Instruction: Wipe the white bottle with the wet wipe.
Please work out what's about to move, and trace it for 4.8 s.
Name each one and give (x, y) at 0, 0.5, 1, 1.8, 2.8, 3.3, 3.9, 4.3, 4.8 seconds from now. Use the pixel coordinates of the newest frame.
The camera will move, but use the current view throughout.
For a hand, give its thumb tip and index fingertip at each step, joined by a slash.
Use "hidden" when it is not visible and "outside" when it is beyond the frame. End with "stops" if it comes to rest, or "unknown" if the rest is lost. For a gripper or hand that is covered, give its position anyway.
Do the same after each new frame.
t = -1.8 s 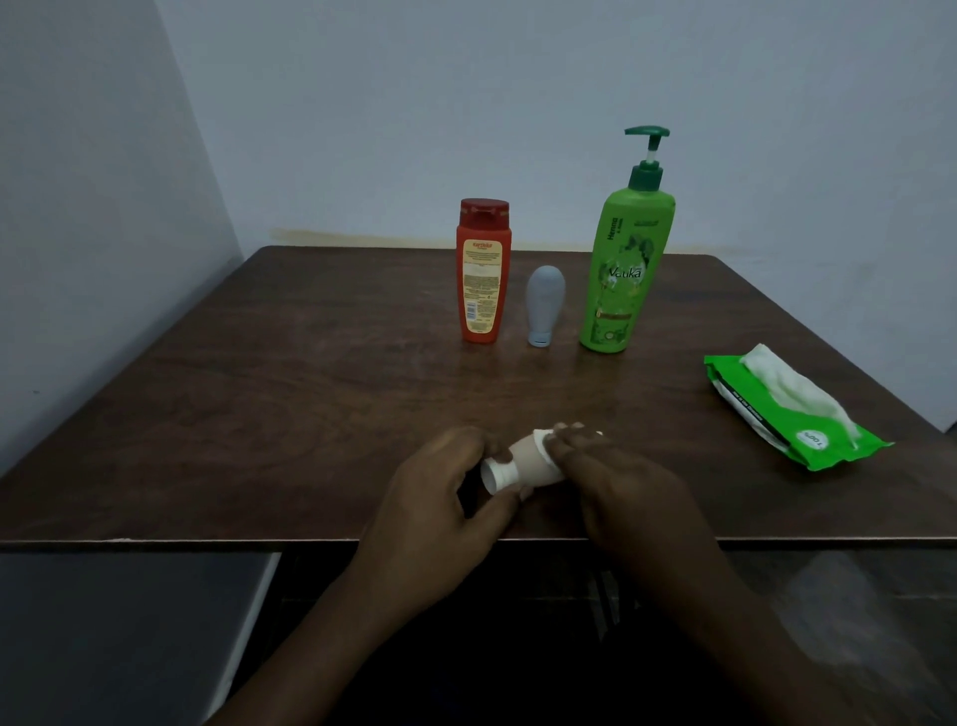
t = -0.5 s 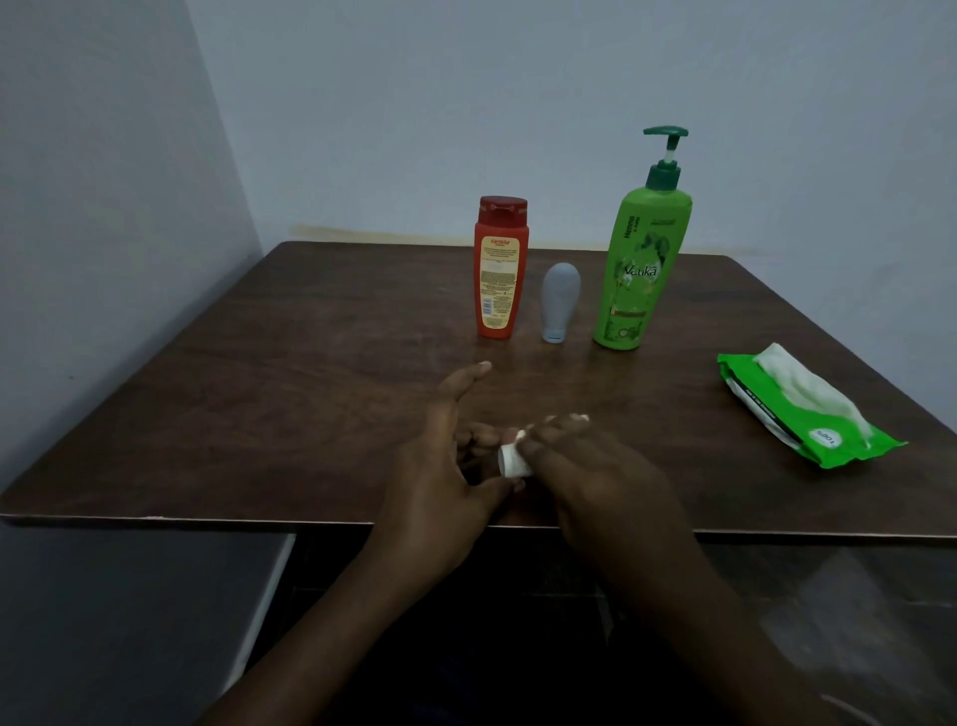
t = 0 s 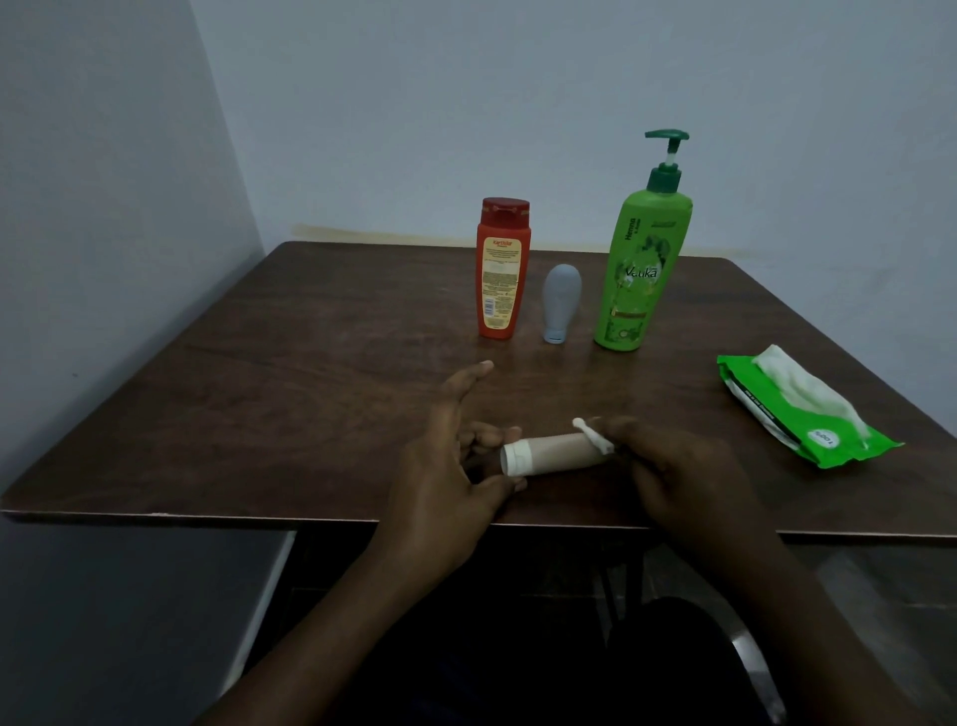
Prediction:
small white squeeze bottle: (556, 452) (550, 454) (533, 436) (561, 404) (543, 452) (541, 452) (554, 442) stops
white wet wipe: (594, 436) (577, 441) (543, 427) (582, 474) (557, 427) (555, 425) (524, 444) (524, 442) (564, 422)
left hand: (518, 485)/(489, 363) (521, 486)/(507, 376) (520, 457)/(525, 415) (534, 433)/(511, 420) (526, 481)/(516, 454) (523, 474)/(510, 467) (527, 467)/(517, 462) (526, 468)/(520, 457) (535, 466)/(530, 423)
right hand: (635, 465)/(593, 421) (616, 465)/(573, 426) (592, 452)/(550, 405) (605, 450)/(583, 449) (578, 491)/(556, 439) (580, 494)/(560, 438) (556, 516)/(534, 463) (554, 505)/(534, 456) (592, 446)/(566, 407)

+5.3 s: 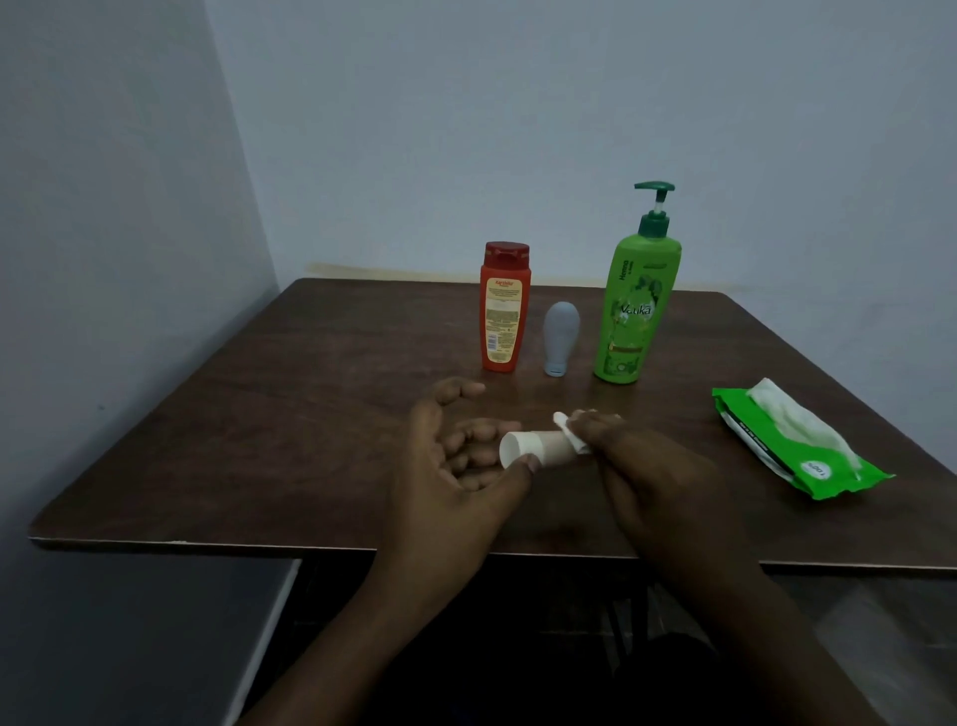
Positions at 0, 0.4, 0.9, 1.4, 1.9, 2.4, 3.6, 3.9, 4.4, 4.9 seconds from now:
small white squeeze bottle: (549, 448) (565, 400) (546, 389) (574, 397) (580, 433) (580, 435) (560, 426) (559, 411) (541, 402) (553, 412)
white wet wipe: (570, 431) (624, 407) (589, 477) (577, 410) (571, 391) (596, 378) (593, 447) (611, 470) (578, 458) (608, 457)
left hand: (528, 463)/(477, 391) (518, 425)/(478, 390) (550, 442)/(549, 423) (573, 457)/(575, 430) (562, 450)/(593, 446) (559, 456)/(582, 446) (567, 432)/(582, 429) (558, 411)/(576, 409) (576, 413)/(581, 414) (560, 408)/(574, 398)
right hand: (607, 459)/(573, 413) (633, 397)/(629, 371) (597, 444)/(580, 431) (606, 449)/(572, 411) (602, 423)/(575, 396) (638, 397)/(603, 378) (631, 477)/(586, 441) (642, 470)/(606, 446) (612, 483)/(577, 455) (624, 459)/(600, 432)

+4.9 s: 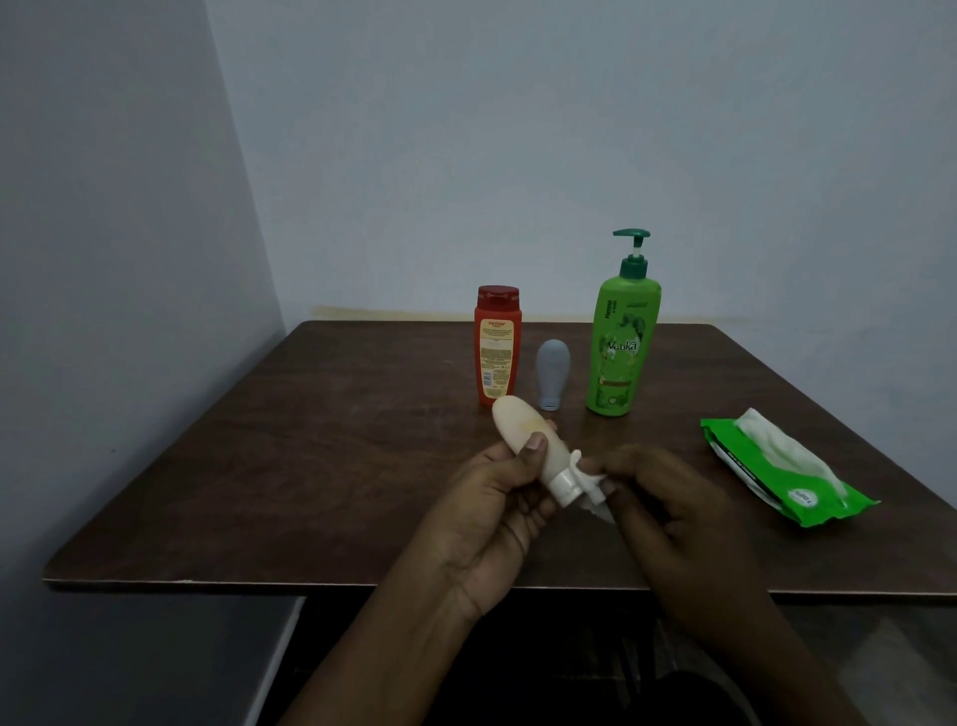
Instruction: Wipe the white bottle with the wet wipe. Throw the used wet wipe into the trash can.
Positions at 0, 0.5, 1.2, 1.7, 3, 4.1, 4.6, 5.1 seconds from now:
small white squeeze bottle: (540, 446) (541, 439) (522, 449) (510, 448) (440, 370) (447, 368) (447, 368) hidden
white wet wipe: (592, 488) (575, 514) (555, 442) (546, 453) (602, 475) (598, 474) (696, 436) outside
left hand: (546, 442)/(560, 432) (537, 444)/(557, 432) (524, 446)/(531, 440) (515, 448)/(527, 444) (439, 382)/(432, 356) (430, 349)/(404, 347) (696, 432)/(696, 411) outside
right hand: (608, 490)/(582, 464) (571, 517)/(544, 497) (588, 468)/(568, 434) (570, 485)/(553, 454) (612, 465)/(606, 449) (606, 459)/(599, 444) (718, 443)/(715, 419) outside

